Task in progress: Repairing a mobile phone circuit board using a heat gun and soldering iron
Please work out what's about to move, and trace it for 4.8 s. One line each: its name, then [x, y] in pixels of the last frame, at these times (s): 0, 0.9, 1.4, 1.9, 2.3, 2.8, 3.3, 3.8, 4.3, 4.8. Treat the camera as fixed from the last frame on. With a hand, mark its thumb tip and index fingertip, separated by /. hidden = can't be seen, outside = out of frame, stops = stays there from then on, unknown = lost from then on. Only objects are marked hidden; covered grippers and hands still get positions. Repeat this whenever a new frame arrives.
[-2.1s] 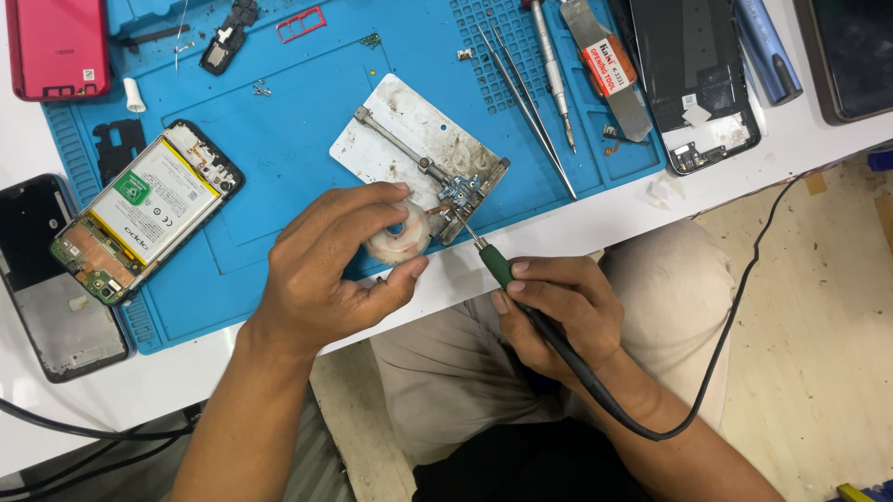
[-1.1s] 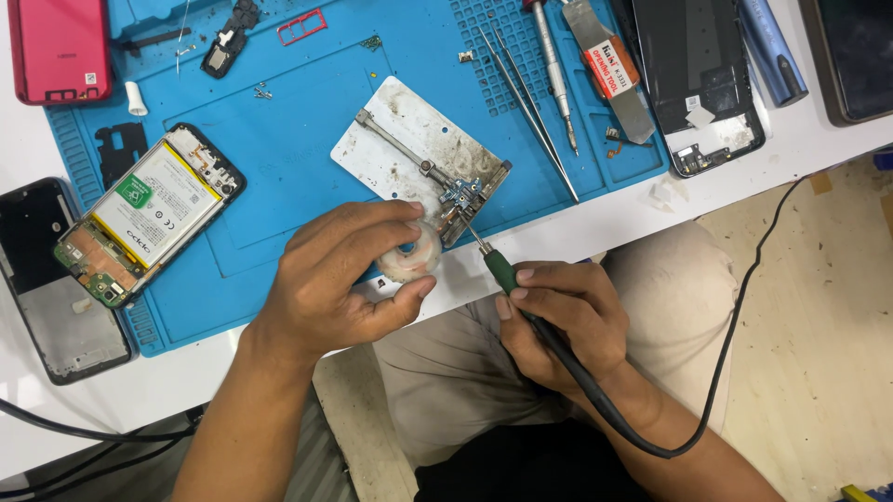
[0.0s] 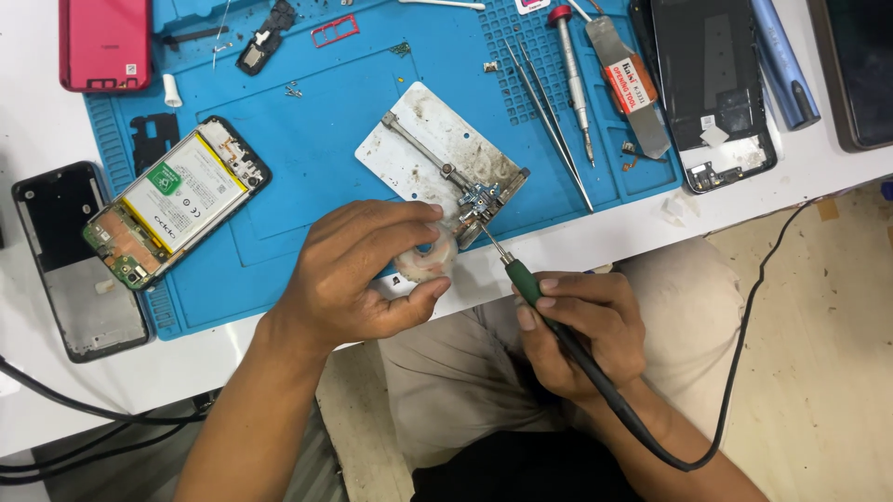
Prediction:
soldering iron with green grip: [553, 321] [608, 324] [598, 321] [583, 320] [613, 324] [624, 333] [613, 334] stops
round white spool of desoldering wick: [424, 252] [426, 17] [435, 24] stops
thin piece of solder wire: [222, 28] [222, 28] [223, 18] [224, 11] [324, 127] [537, 372] [557, 359] [557, 349] [539, 364] [539, 367]
left hand: [451, 273]/[431, 235] [463, 54]/[428, 2] outside [228, 27]/[213, 46] [257, 52]/[271, 68] [538, 342]/[539, 340] [558, 362]/[558, 345] [551, 349]/[553, 330] [511, 358]/[517, 341] [507, 371]/[521, 357]
right hand: [532, 308]/[549, 306] [582, 302]/[604, 303] [575, 307]/[596, 304] [560, 308]/[580, 303] [591, 305]/[611, 307] [606, 351]/[606, 309] [594, 330]/[585, 317] [596, 320]/[593, 309] [589, 326]/[589, 303] [592, 319]/[590, 305]

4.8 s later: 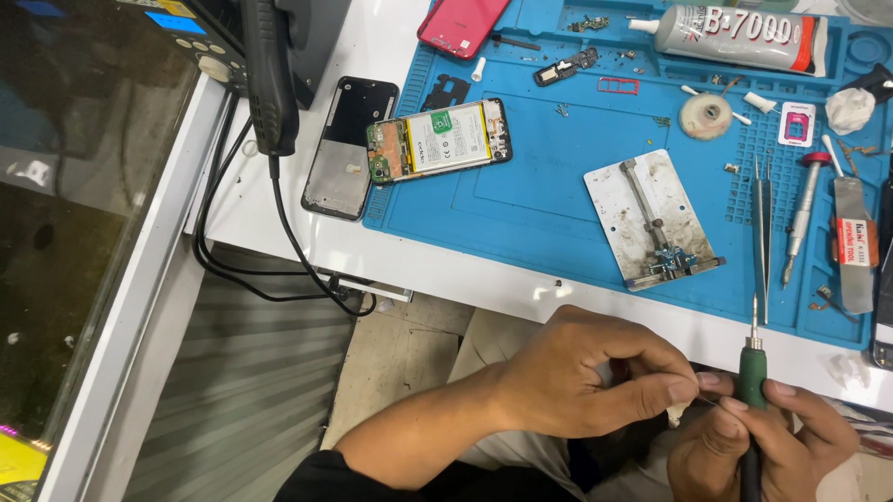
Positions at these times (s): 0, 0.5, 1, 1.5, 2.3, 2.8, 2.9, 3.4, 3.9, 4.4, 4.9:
thin piece of solder wire: [707, 399] [703, 398] [699, 390] [690, 389] [694, 394] [705, 394] [702, 391] [709, 396] [708, 401] [712, 402] [714, 407]
left hand: [685, 384]/[691, 384] [680, 385]/[684, 373] [675, 385]/[683, 367] [668, 375]/[671, 373] [668, 386]/[680, 371] [682, 394]/[701, 377] [677, 389]/[695, 372] [678, 399]/[696, 379] [686, 402]/[704, 382] [693, 400]/[709, 381] [704, 404]/[720, 388]
right hand: [740, 402]/[731, 394] [734, 406]/[722, 391] [729, 393]/[724, 387] [728, 404]/[718, 393] [726, 404]/[721, 388] [724, 409]/[727, 393] [730, 404]/[724, 385] [744, 415]/[742, 403] [731, 399]/[727, 387] [724, 413]/[722, 399] [722, 417]/[718, 406]

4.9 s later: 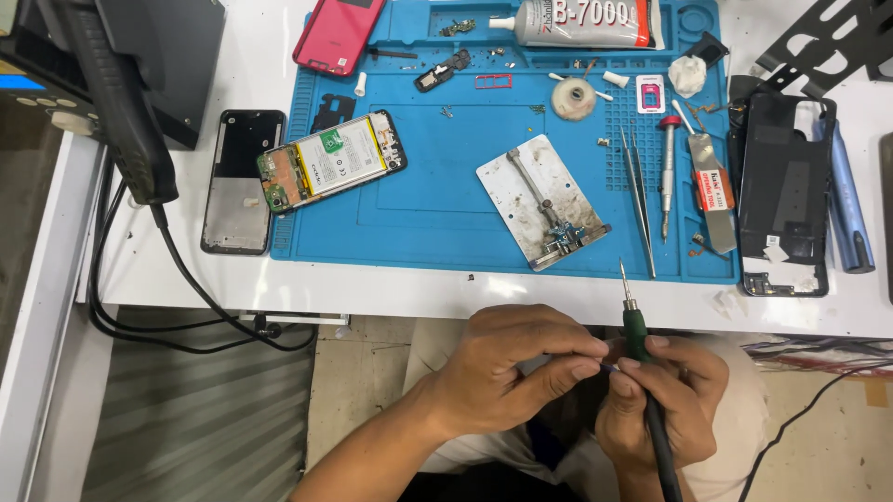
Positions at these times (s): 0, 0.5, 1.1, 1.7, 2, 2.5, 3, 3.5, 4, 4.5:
soldering iron with green grip: [646, 382] [650, 383] [653, 384] [635, 339] [626, 343] [618, 341] stops
thin piece of solder wire: [608, 365] [610, 364] [610, 365] [547, 235] stops
left hand: [590, 365]/[602, 347] [595, 367]/[602, 346] [595, 365]/[599, 351] [527, 236]/[537, 231] [532, 237]/[541, 229] stops
right hand: [627, 372]/[627, 362] [630, 376]/[627, 364] [632, 377]/[627, 366] [610, 316]/[634, 320] [601, 320]/[631, 324] [594, 315]/[617, 326] stops

